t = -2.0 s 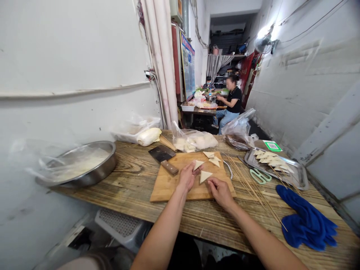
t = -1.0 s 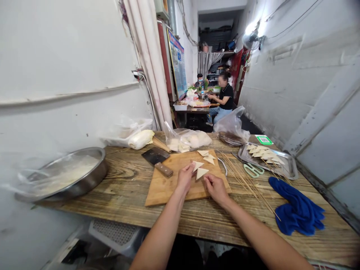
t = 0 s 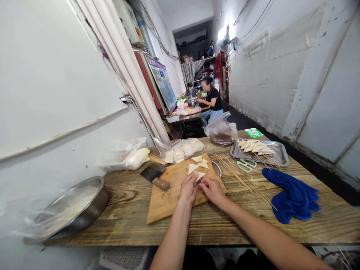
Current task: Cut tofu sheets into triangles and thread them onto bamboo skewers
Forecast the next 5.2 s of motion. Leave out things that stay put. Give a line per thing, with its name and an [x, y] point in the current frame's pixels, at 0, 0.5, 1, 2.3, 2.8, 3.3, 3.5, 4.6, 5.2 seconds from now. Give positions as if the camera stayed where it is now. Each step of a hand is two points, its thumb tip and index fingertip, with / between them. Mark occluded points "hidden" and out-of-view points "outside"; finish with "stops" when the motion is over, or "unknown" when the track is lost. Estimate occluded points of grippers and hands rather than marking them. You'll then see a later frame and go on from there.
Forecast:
bamboo skewer with tofu triangle: [200, 176] [195, 179] [215, 159] [198, 177] [198, 178] [196, 181] stops
tofu triangle: [192, 168] [190, 170] [212, 151] [192, 170] [192, 173] [190, 176] stops
tofu triangle: [204, 164] [204, 164] [204, 164] [179, 170] [182, 173] [182, 170] stops
left hand: [199, 174]/[198, 173] [189, 166]/[190, 167] [201, 165]/[201, 167] [174, 166]/[181, 169] [177, 168]/[185, 165] [175, 168]/[184, 166] [175, 169]/[181, 167] [178, 169]/[182, 167] [179, 170]/[181, 168]
right hand: [201, 183]/[200, 186] [202, 185]/[199, 191] [217, 166]/[214, 169] [204, 182]/[201, 183] [203, 183]/[201, 185] [202, 186]/[200, 189] stops

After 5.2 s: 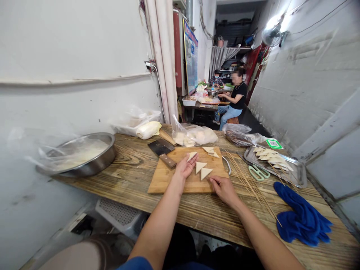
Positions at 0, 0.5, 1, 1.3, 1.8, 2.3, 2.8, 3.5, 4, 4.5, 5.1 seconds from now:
tofu triangle: [200, 167] [199, 166] [200, 167] [200, 167] [200, 166] [200, 166] [200, 165] [202, 162] [204, 159] [205, 160] [200, 162]
tofu triangle: [192, 155] [192, 155] [193, 156] [194, 156] [195, 157] [196, 157] [197, 157] [199, 155] [198, 153] [199, 153] [196, 155]
left hand: [189, 154]/[192, 153] [189, 154]/[192, 153] [191, 155]/[192, 154] [192, 155]/[193, 153] [193, 156]/[195, 153] [194, 156]/[196, 154] [196, 157]/[198, 154] [197, 155]/[201, 155] [203, 158]/[205, 157] [202, 156]/[206, 155] [189, 151]/[194, 150]
right hand: [211, 179]/[206, 182] [211, 180]/[206, 182] [212, 180]/[207, 184] [212, 180]/[207, 183] [211, 179]/[208, 184] [211, 178]/[207, 182] [210, 178]/[207, 182] [211, 176]/[207, 178] [211, 176]/[206, 175] [212, 176]/[207, 173] [210, 177]/[206, 176]

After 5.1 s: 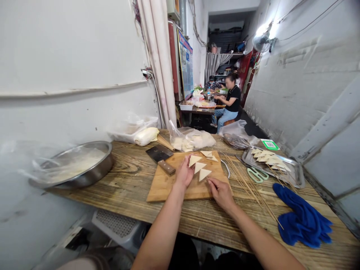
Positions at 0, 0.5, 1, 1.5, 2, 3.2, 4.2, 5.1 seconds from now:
bamboo skewer with tofu triangle: [204, 175] [203, 175] [204, 174] [207, 173] [205, 173] [203, 176] [203, 175] [258, 161]
tofu triangle: [199, 167] [199, 167] [202, 164] [203, 163] [202, 164] [199, 168] [199, 168] [254, 157]
tofu triangle: [194, 160] [194, 161] [196, 158] [199, 156] [197, 157] [195, 160] [195, 161] [250, 153]
left hand: [188, 156]/[192, 155] [189, 157]/[193, 156] [202, 163]/[203, 163] [208, 167]/[208, 167] [201, 162]/[203, 163] [193, 159]/[195, 159] [192, 159]/[194, 158] [194, 163]/[193, 160]

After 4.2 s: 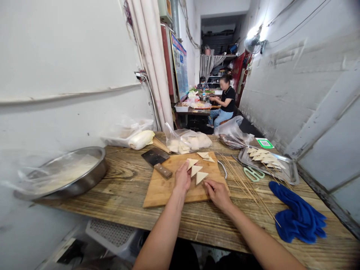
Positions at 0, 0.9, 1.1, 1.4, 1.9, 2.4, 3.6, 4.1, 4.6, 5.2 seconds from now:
bamboo skewer with tofu triangle: [201, 177] [253, 160] [263, 157] [267, 159] stops
tofu triangle: [196, 170] [250, 156] [261, 154] hidden hidden hidden hidden hidden hidden hidden
tofu triangle: [192, 163] [246, 153] [256, 151] hidden hidden hidden hidden hidden hidden hidden
bamboo skewer: hidden hidden hidden hidden [257, 192] [259, 175] [214, 175] [213, 176] stops
tofu triangle: hidden [205, 155] [205, 155] [205, 155] [205, 155] [205, 155] [192, 160] [193, 161] [194, 162] [197, 163]
left hand: [189, 161]/[190, 160] [191, 165]/[190, 162] [192, 166]/[191, 163] [193, 166]/[192, 163] [208, 160]/[212, 154] [207, 158]/[205, 151] [191, 161]/[192, 159] [191, 162]/[192, 160] [192, 162]/[193, 161] [196, 164]/[196, 162]

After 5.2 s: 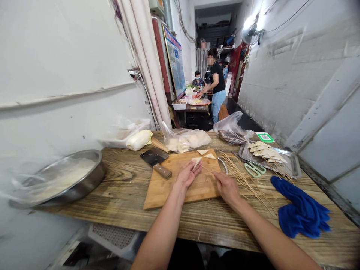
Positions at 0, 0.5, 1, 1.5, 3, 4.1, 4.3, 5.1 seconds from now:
bamboo skewer: [211, 173] [208, 173] [208, 175] [207, 173] [219, 170] [226, 164] [224, 164] [212, 177]
tofu triangle: [196, 161] [196, 161] [198, 162] [199, 163] [216, 163] [223, 159] [221, 159] [207, 173]
tofu triangle: [210, 156] [210, 156] [210, 156] [210, 156] hidden [213, 161] [208, 162] [186, 159]
right hand: [217, 178]/[210, 173] [215, 180]/[207, 174] [214, 181]/[207, 174] [213, 179]/[207, 173] [221, 170]/[216, 172] [229, 166]/[223, 166] [227, 167]/[221, 168] [215, 178]/[210, 180]

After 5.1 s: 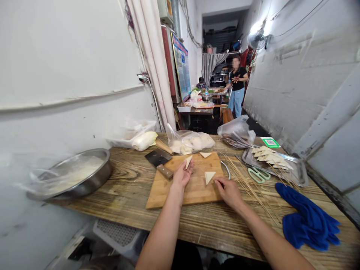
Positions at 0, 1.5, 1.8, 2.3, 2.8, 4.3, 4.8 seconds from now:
bamboo skewer: [214, 180] [215, 181] [215, 182] [214, 181] [213, 180] [228, 168] [228, 168]
tofu triangle: [209, 176] [210, 178] [210, 178] [209, 177] [209, 176] [226, 164] [226, 164]
tofu triangle: [188, 160] [191, 161] [192, 162] [194, 162] [195, 162] [223, 156] [223, 157]
left hand: [186, 161]/[188, 159] [189, 161]/[188, 158] [190, 161]/[190, 159] [192, 162]/[192, 159] [194, 162]/[194, 160] [213, 158]/[211, 154] unknown
right hand: [217, 181]/[212, 183] [217, 182]/[214, 185] [217, 182]/[215, 187] [216, 182]/[212, 185] [216, 181]/[213, 184] [231, 170]/[226, 171] [231, 171]/[226, 171]

